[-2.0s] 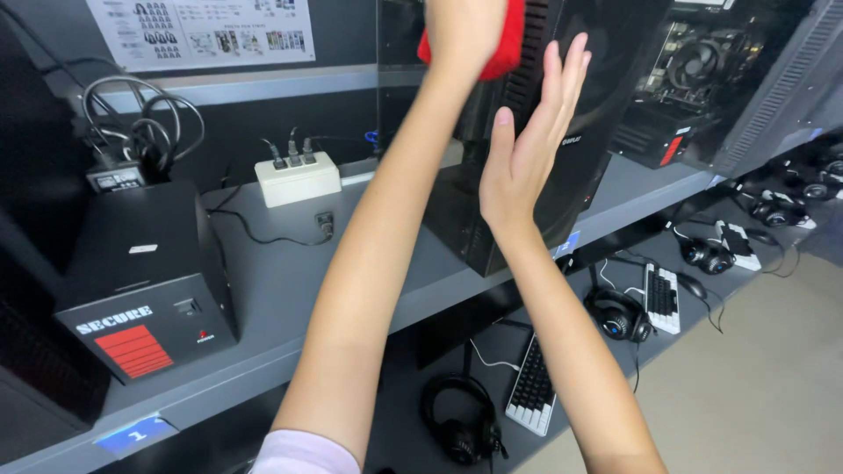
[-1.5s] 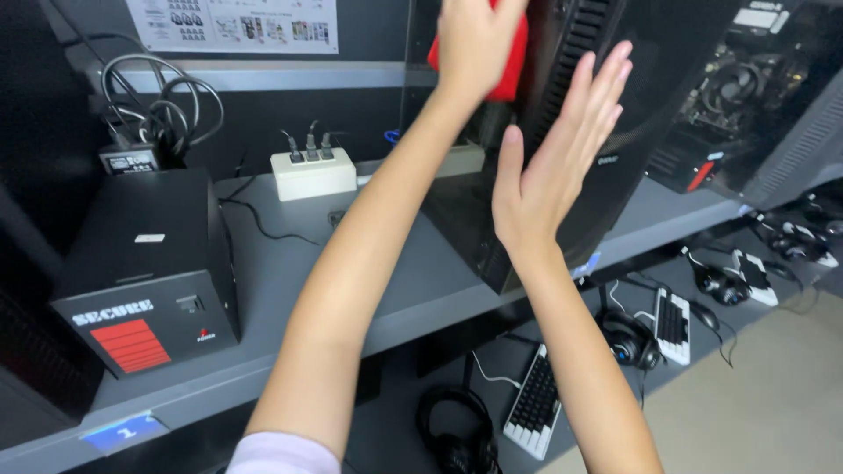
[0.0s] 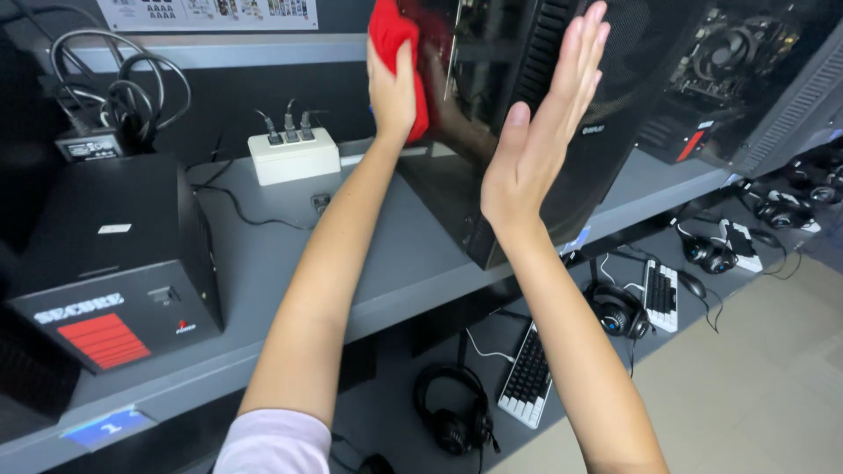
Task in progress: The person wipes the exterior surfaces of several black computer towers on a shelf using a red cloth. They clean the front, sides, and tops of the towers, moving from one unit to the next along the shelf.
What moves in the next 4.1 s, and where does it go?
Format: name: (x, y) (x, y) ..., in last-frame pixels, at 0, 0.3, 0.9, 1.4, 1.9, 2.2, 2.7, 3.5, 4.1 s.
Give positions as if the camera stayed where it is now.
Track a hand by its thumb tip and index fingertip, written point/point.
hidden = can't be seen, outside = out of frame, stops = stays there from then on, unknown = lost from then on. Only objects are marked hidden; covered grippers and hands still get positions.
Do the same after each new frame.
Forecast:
red cloth: (399, 66) (415, 104) (475, 190) (398, 102) (399, 140) (417, 187) (323, 225) (44, 185) outside
left hand: (404, 48)/(370, 29) (420, 94)/(385, 75) (505, 208)/(468, 141) (397, 79)/(380, 65) (397, 120)/(376, 108) (434, 194)/(408, 156) (328, 244)/(296, 187) (135, 371)/(133, 331) (139, 360)/(135, 332)
right hand: (521, 106)/(580, 40) (555, 121)/(589, 51) (590, 139)/(576, 81) (480, 149)/(513, 101) (471, 152)/(492, 96) (474, 180)/(485, 115) (338, 285)/(352, 195) (30, 209)/(3, 150) outside

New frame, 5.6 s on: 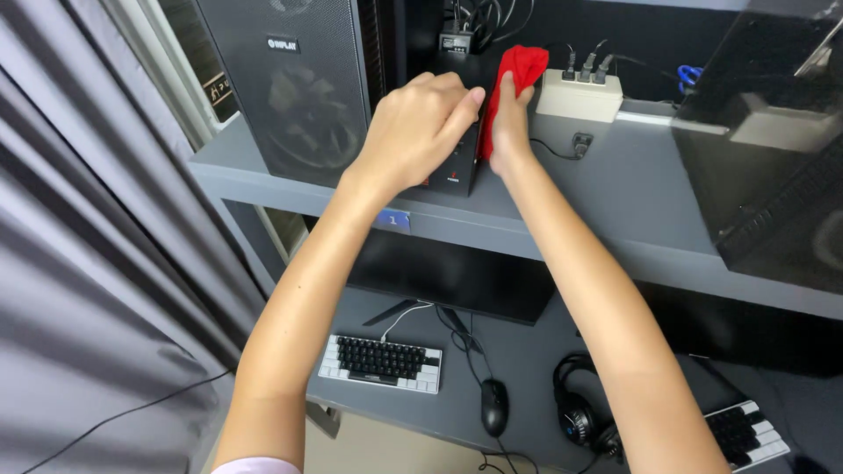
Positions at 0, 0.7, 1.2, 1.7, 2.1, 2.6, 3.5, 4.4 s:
red cloth: (511, 86) (476, 175) (477, 124) (471, 165) (465, 140) (467, 129) (462, 203) (452, 192)
left hand: (478, 95)/(460, 121) (456, 46)/(451, 97) (490, 32)/(499, 25) (491, 53)/(515, 38) (486, 76)/(511, 55) (468, 68)/(476, 50) (475, 56)/(460, 100) (472, 56)/(457, 96)
right hand: (509, 75)/(516, 75) (467, 201)/(457, 161) (462, 162)/(432, 132) (487, 194)/(446, 182) (431, 148)/(412, 135) (442, 148)/(421, 137) (485, 230)/(450, 185) (472, 206)/(437, 180)

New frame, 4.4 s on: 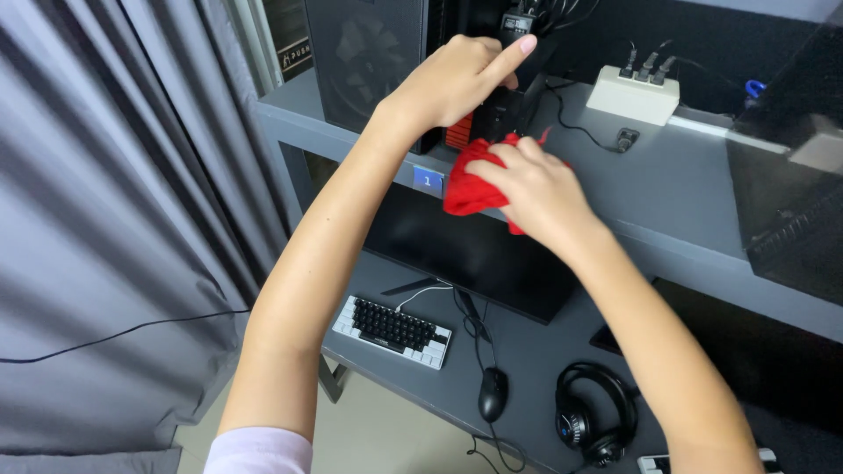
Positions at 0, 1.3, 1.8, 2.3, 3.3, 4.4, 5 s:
red cloth: (485, 178) (479, 169) (499, 174) outside outside outside outside
left hand: (523, 43)/(504, 85) (520, 46)/(505, 87) (517, 63)/(515, 87) outside outside outside outside
right hand: (502, 196)/(472, 164) (479, 185)/(455, 168) (516, 191)/(482, 168) outside outside outside outside

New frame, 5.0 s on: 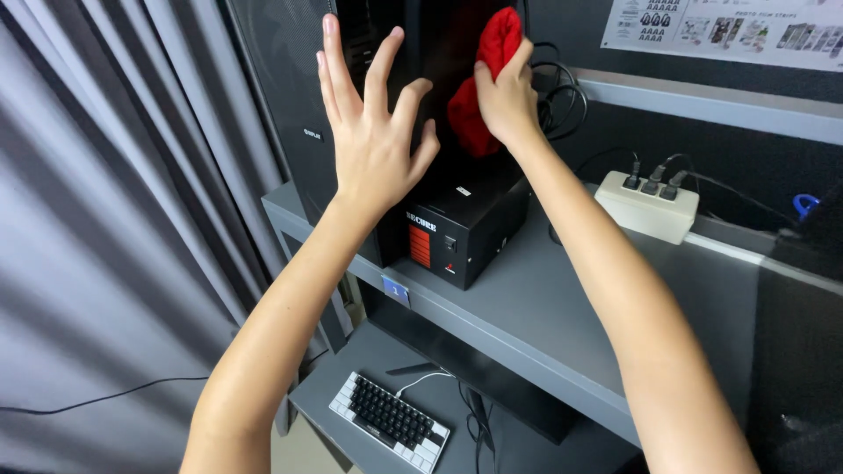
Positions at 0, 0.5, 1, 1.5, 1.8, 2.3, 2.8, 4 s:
red cloth: (485, 82) (455, 126) (490, 92) (387, 157) (439, 47) (512, 53) (453, 48) (399, 132)
left hand: (422, 125)/(421, 91) (416, 125)/(410, 92) (483, 242)/(415, 172) (489, 255)/(398, 201) (495, 256)/(415, 198) (496, 252)/(451, 198) (482, 244)/(437, 202) (367, 270)/(343, 211)
right hand: (482, 63)/(520, 33) (445, 102)/(487, 84) (488, 68)/(518, 36) (384, 180)/(390, 121) (459, 70)/(448, 16) (529, 6)/outside (445, 41)/outside (368, 174)/(393, 92)

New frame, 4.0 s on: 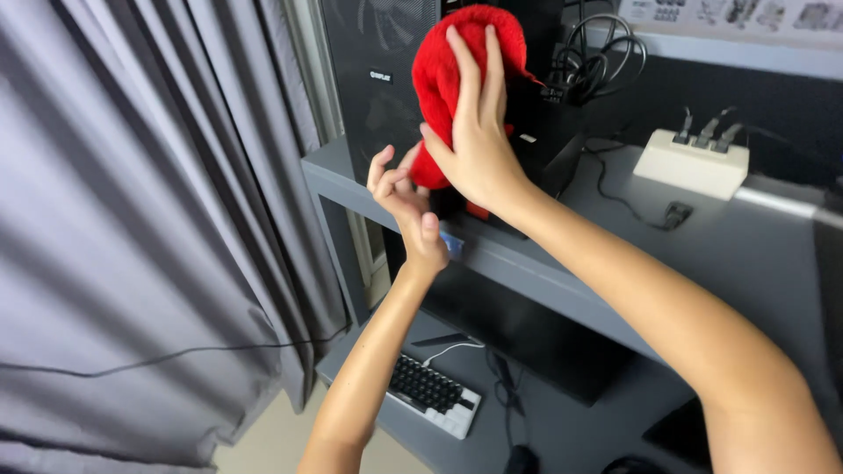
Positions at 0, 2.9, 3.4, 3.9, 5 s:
red cloth: (461, 82) hidden (434, 185) (400, 157) (355, 115)
left hand: (432, 214)/(402, 164) (316, 168)/(351, 126) (332, 142)/(372, 123) (324, 140)/(365, 126) (325, 142)/(363, 108)

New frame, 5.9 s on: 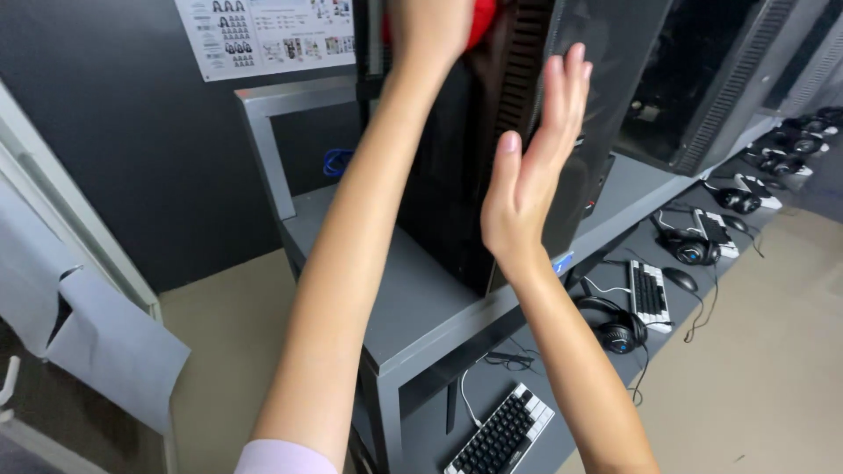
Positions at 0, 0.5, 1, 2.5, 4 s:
red cloth: (458, 62) (431, 39) (389, 54) (463, 189) (426, 204)
right hand: (505, 135)/(555, 76) (489, 138)/(534, 81) (487, 140)/(531, 82) (580, 198)/(553, 124) (492, 242)/(465, 178)

